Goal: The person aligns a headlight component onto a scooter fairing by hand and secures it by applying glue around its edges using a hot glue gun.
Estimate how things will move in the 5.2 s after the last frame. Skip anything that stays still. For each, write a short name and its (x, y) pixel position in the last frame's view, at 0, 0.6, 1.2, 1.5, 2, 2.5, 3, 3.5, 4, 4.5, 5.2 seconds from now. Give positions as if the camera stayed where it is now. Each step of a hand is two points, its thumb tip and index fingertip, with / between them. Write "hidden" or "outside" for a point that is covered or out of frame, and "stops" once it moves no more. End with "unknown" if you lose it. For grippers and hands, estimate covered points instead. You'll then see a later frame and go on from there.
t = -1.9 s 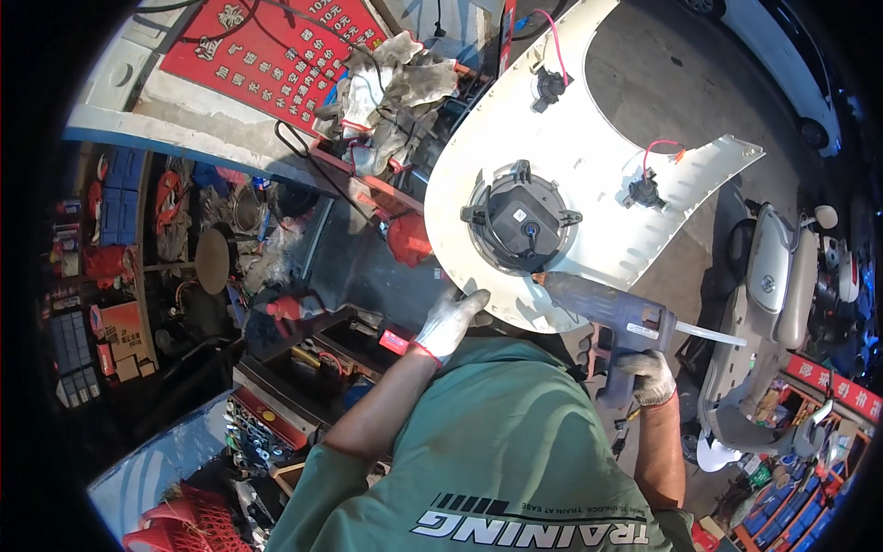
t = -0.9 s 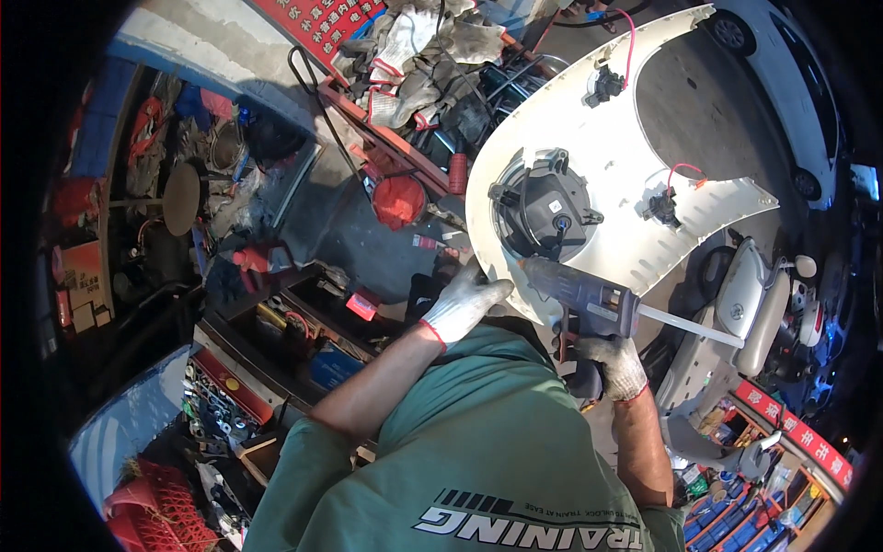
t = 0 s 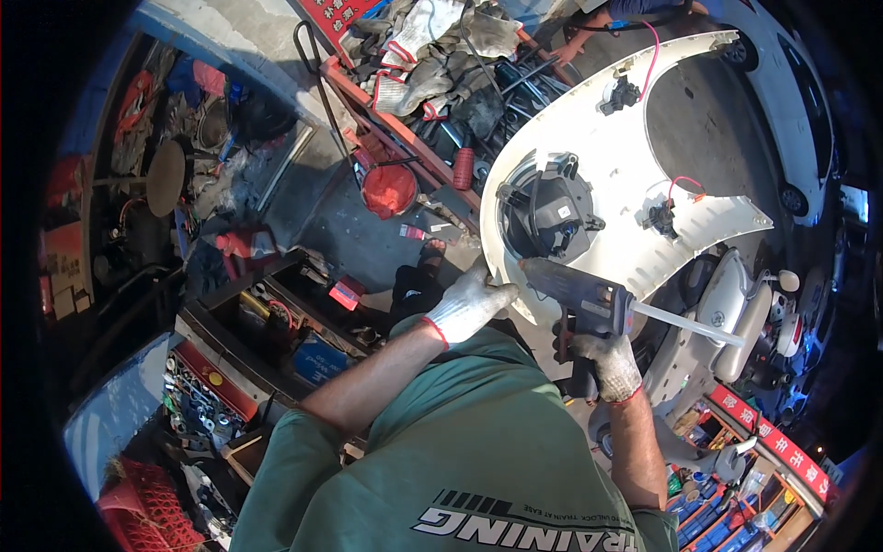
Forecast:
hot glue gun: (588, 294) (585, 292) (583, 292) (564, 306) (563, 307) (579, 305) (577, 299) stops
left hand: (519, 290)/(508, 267) (518, 290)/(506, 273) (519, 289)/(505, 269) (505, 294)/(502, 274) (496, 291)/(499, 270) (515, 291)/(510, 272) stops
right hand: (573, 347)/(569, 322) (570, 341)/(568, 315) (571, 338)/(570, 321) (557, 342)/(559, 311) (549, 348)/(556, 314) (563, 347)/(566, 327) (567, 344)/(568, 324) stops

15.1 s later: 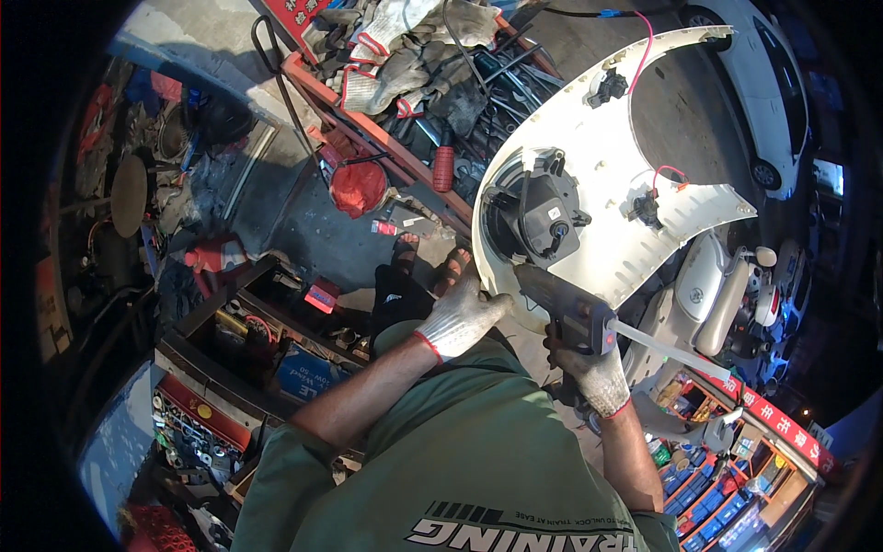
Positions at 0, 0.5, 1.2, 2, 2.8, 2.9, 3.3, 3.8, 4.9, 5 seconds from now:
right hand: (556, 350)/(565, 313) (555, 345)/(561, 317) (560, 353)/(565, 319) (564, 347)/(563, 320) (554, 352)/(561, 316) (553, 352)/(561, 316) (551, 351)/(561, 313) (557, 348)/(565, 316) (563, 349)/(565, 318) (568, 354)/(571, 332)

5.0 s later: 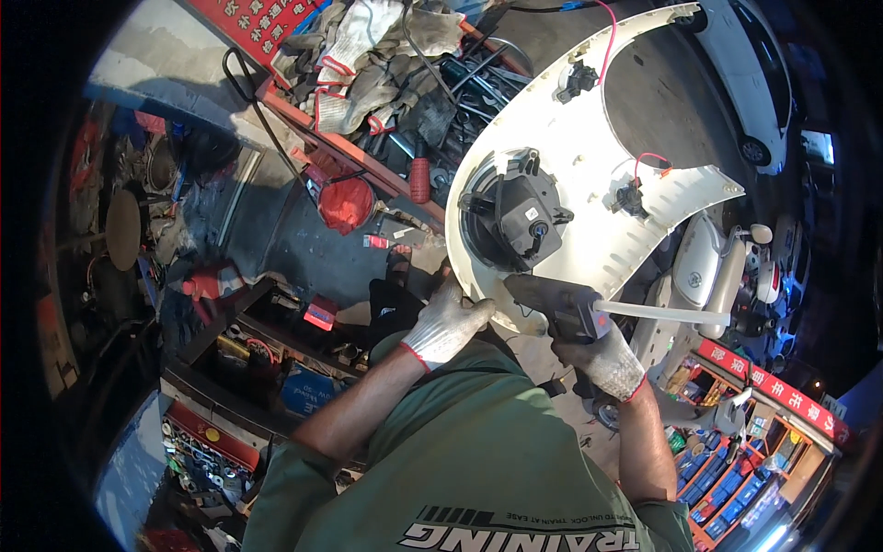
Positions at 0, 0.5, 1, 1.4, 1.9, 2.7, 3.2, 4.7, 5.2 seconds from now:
white scooter fairing with headlight: (573, 156) (580, 161) (593, 168) (597, 172) (593, 171) (600, 175) (591, 176) (572, 175) (599, 176)
hot glue gun: (563, 301) (563, 307) (577, 314) (584, 308) (599, 304) (617, 280) (619, 262) (625, 246) (637, 253)
left hand: (491, 305)/(482, 284) (483, 304)/(476, 284) (483, 303)/(475, 284) (474, 294)/(471, 277) (472, 295)/(466, 275) (484, 295)/(472, 277) (489, 296)/(482, 278) (489, 312)/(478, 292) (589, 318)/(574, 276)
right hand: (560, 353)/(561, 330) (562, 354)/(567, 318) (572, 362)/(578, 330) (578, 351)/(585, 320) (592, 344)/(596, 331) (612, 323)/(613, 309) (619, 305)/(618, 286) (632, 286)/(623, 270) (640, 291)/(625, 272)

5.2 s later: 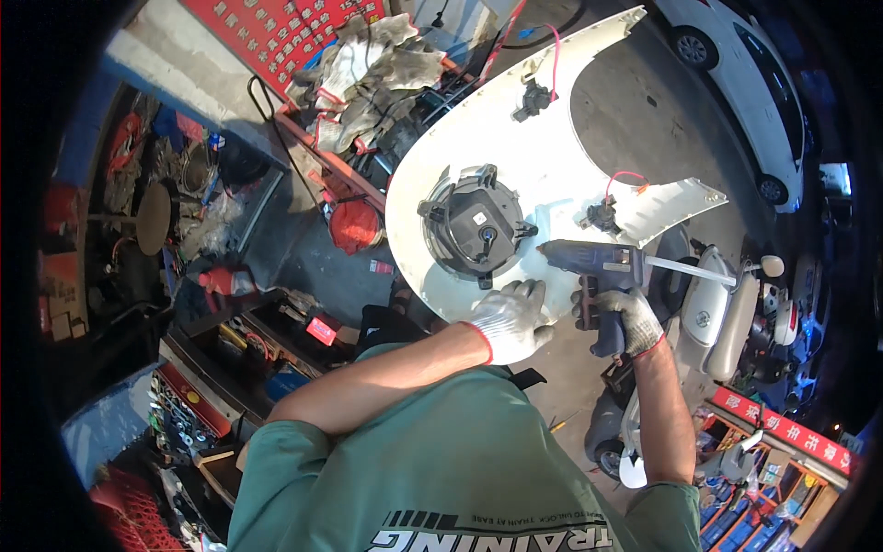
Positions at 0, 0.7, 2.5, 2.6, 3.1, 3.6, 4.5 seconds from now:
hot glue gun: (599, 262) (606, 257) (605, 254) (606, 254) (595, 268) (580, 264) (578, 260)
left hand: (547, 328)/(535, 286) (564, 296)/(533, 257) (553, 302)/(532, 261) (553, 301)/(533, 263) (503, 360)/(507, 331) (450, 304)/(440, 293) (460, 301)/(464, 287)
right hand: (601, 300)/(588, 284) (607, 297)/(596, 277) (605, 294)/(591, 274) (603, 294)/(590, 276) (600, 312)/(588, 293) (583, 305)/(575, 291) (575, 301)/(578, 288)

